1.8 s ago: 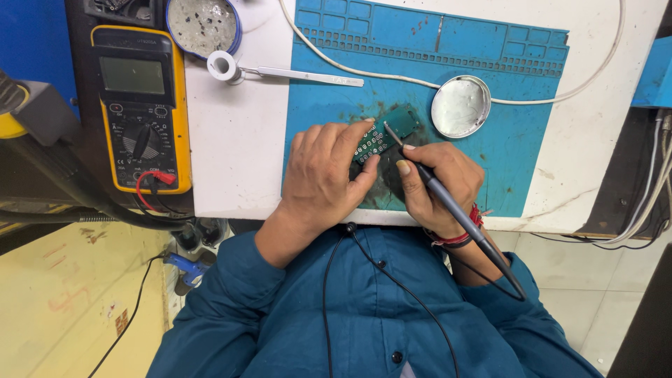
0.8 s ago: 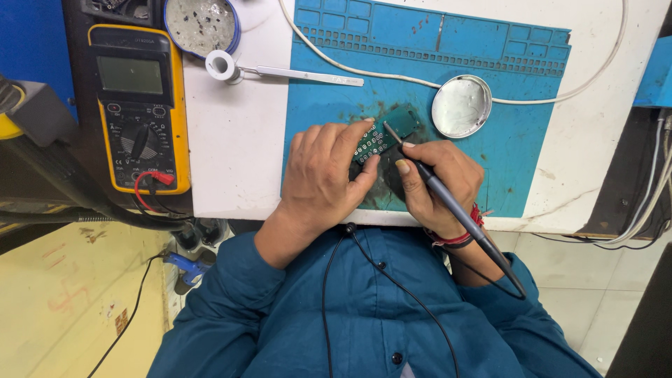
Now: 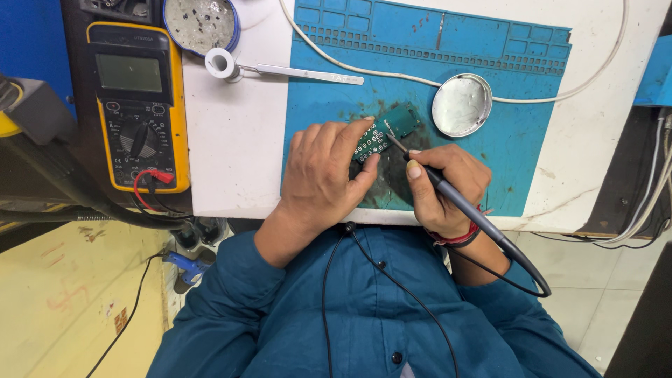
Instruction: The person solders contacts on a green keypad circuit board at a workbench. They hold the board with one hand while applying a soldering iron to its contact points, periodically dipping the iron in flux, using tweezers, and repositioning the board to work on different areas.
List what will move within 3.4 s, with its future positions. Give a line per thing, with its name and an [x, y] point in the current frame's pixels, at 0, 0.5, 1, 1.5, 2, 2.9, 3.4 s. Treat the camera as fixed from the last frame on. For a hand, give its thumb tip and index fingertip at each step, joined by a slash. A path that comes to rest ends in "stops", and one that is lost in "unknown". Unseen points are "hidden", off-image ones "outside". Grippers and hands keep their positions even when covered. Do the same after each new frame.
gray soldering iron: [461, 201] [457, 201] [453, 200] [450, 200] [449, 200] [457, 191] [515, 205]
right hand: [412, 161]/[418, 158] [407, 158]/[414, 153] [405, 157]/[413, 149] [405, 157]/[411, 150] [404, 158]/[411, 151] [415, 149]/[421, 138] [484, 159]/[488, 153]

